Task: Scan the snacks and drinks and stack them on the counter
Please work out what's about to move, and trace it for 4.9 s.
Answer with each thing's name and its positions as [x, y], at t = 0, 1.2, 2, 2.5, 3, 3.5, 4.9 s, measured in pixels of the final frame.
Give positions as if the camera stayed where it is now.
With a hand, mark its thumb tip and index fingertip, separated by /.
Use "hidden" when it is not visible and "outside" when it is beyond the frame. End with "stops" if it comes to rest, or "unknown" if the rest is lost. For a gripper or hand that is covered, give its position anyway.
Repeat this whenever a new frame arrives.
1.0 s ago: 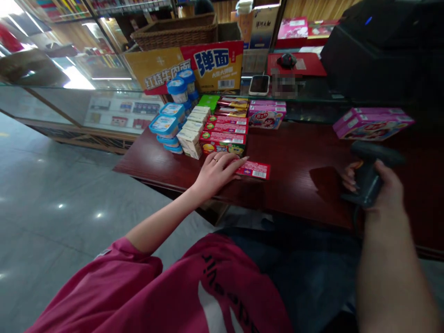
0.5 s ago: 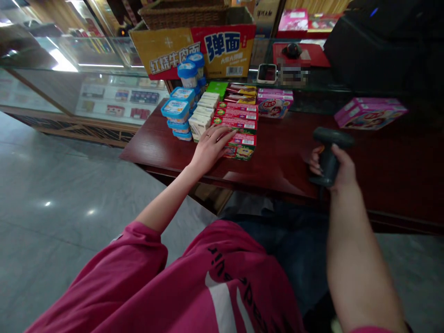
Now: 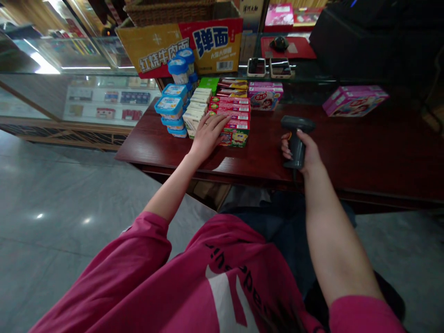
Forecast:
black handheld barcode scanner: [297, 138] [397, 129] [386, 137] [385, 136] [384, 137] [384, 136] [388, 135]
pink snack box: [358, 104] [369, 97] [339, 112] [334, 110] [291, 106] [291, 104] [267, 97]
left hand: [224, 136]/[231, 118] [339, 114]/[333, 103] [308, 121]/[319, 111] [305, 120]/[313, 109] [270, 117]/[269, 100] [286, 110]/[295, 92] [331, 112]/[327, 98]
right hand: [295, 128]/[285, 138] [408, 116]/[385, 125] [396, 126]/[373, 135] [392, 125]/[371, 136] [390, 127]/[370, 135] [388, 127]/[370, 136] [395, 125]/[377, 133]

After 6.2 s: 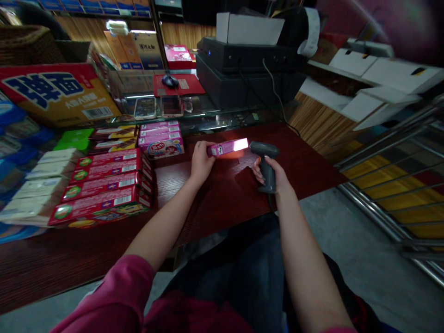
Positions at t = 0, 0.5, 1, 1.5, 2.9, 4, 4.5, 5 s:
black handheld barcode scanner: [266, 164] [265, 165] [264, 165] [263, 166] [203, 201] [213, 203] [233, 196] [238, 190]
red snack box: [99, 208] [99, 208] [99, 208] [99, 208] [98, 217] [166, 202] [200, 169] [202, 164]
pink snack box: [228, 147] [214, 150] [188, 155] [165, 155] stops
left hand: [211, 156]/[215, 147] [202, 160]/[197, 150] [186, 163]/[184, 143] [173, 159]/[178, 146] [108, 226]/[85, 205] [161, 209]/[154, 195] [188, 176]/[189, 163] [192, 171]/[193, 158]
right hand: [264, 156]/[258, 164] [263, 157]/[257, 164] [262, 158]/[257, 165] [261, 158]/[256, 166] [197, 198]/[195, 201] [207, 193]/[207, 199] [231, 189]/[229, 193] [236, 183]/[231, 186]

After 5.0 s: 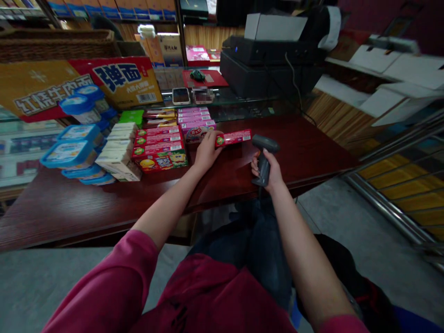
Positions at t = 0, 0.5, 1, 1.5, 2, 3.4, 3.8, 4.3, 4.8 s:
black handheld barcode scanner: [264, 157] [289, 139] [292, 129] [292, 129] [293, 129] [215, 166] [220, 164] [219, 171] [221, 173]
red snack box: [232, 138] [252, 125] [268, 117] [265, 112] stops
red snack box: [160, 157] [160, 157] [160, 157] [160, 157] [160, 157] [163, 159] [171, 158] [180, 165] [180, 166]
left hand: [221, 147]/[223, 135] [244, 133]/[241, 120] [259, 124]/[253, 117] [256, 119]/[251, 112] [255, 119]/[248, 111] [155, 173]/[139, 148] [156, 175]/[154, 158] [164, 177]/[162, 164] [168, 179]/[166, 166]
right hand: [264, 149]/[257, 156] [291, 128]/[283, 137] [295, 119]/[287, 126] [295, 119]/[287, 126] [296, 120]/[288, 128] [211, 156]/[207, 164] [218, 152]/[213, 162] [217, 164]/[213, 171] [220, 169]/[215, 176]

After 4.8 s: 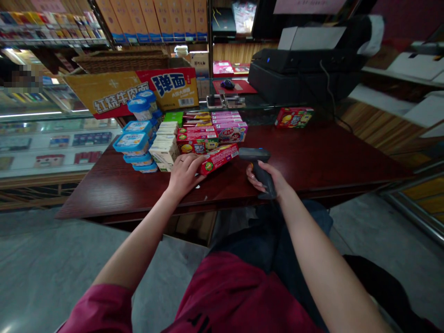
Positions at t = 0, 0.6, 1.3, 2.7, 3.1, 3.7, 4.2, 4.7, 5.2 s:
black handheld barcode scanner: [259, 167] [291, 155] [334, 137] [266, 151] [256, 156] [257, 165] [257, 165] [298, 148] [339, 137]
red snack box: [219, 159] [244, 151] [299, 128] [301, 117] stops
red snack box: [197, 142] [197, 142] [197, 142] [197, 142] [201, 143] [214, 153] [213, 152] [262, 151] [301, 133]
left hand: [205, 171]/[206, 159] [231, 162]/[224, 147] [282, 138]/[278, 128] [212, 159]/[219, 146] [197, 155]/[197, 136] [210, 159]/[216, 149] [212, 158]/[214, 148] [255, 152]/[257, 139] [293, 138]/[301, 128]
right hand: [258, 163]/[251, 170] [291, 146]/[283, 154] [338, 128]/[328, 136] [264, 145]/[259, 153] [253, 149]/[249, 157] [256, 159]/[250, 167] [255, 158]/[250, 167] [298, 138]/[291, 148] [347, 125]/[335, 135]

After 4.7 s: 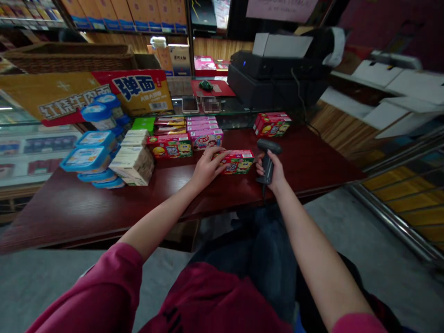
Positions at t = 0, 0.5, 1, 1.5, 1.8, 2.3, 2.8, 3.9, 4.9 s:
black handheld barcode scanner: [268, 158] [306, 145] [308, 142] [287, 152] [245, 166] [223, 172] [222, 174] [261, 163] [315, 155]
red snack box: [234, 162] [272, 142] [278, 129] stops
red snack box: [170, 146] [170, 146] [170, 146] [170, 146] [170, 146] [171, 147] [177, 156] [215, 162] [285, 133]
left hand: [227, 163]/[229, 151] [266, 146]/[273, 136] [274, 133]/[281, 124] [243, 154]/[249, 140] [178, 161]/[178, 140] [170, 159]/[168, 142] [177, 161]/[177, 149] [217, 169]/[217, 155] [285, 136]/[289, 129]
right hand: [267, 150]/[262, 157] [312, 135]/[302, 143] [311, 134]/[302, 141] [285, 147]/[280, 153] [242, 158]/[239, 165] [220, 165]/[217, 172] [218, 167]/[215, 174] [260, 155]/[255, 162] [318, 147]/[309, 153]

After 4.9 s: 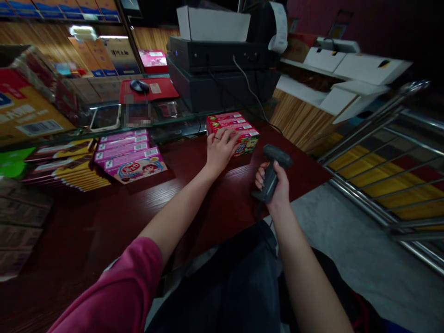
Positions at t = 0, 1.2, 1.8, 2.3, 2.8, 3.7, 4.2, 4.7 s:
black handheld barcode scanner: [272, 170] [176, 200] [176, 201] [210, 188] [259, 180] [257, 179] [242, 183] [174, 183]
pink snack box: [135, 166] [150, 176] [148, 178] [157, 172] [227, 137] [224, 106] stops
left hand: [238, 145]/[242, 135] [127, 192]/[128, 175] [126, 193]/[130, 178] [139, 185]/[136, 170] [207, 153]/[204, 137] [213, 112]/[204, 93] [155, 172]/[159, 152] [115, 178]/[101, 151]
right hand: [274, 161]/[266, 168] [168, 192]/[172, 200] [167, 197]/[172, 201] [205, 180]/[204, 185] [258, 170]/[252, 175] [256, 168]/[249, 174] [237, 176]/[233, 181] [167, 174]/[170, 184]

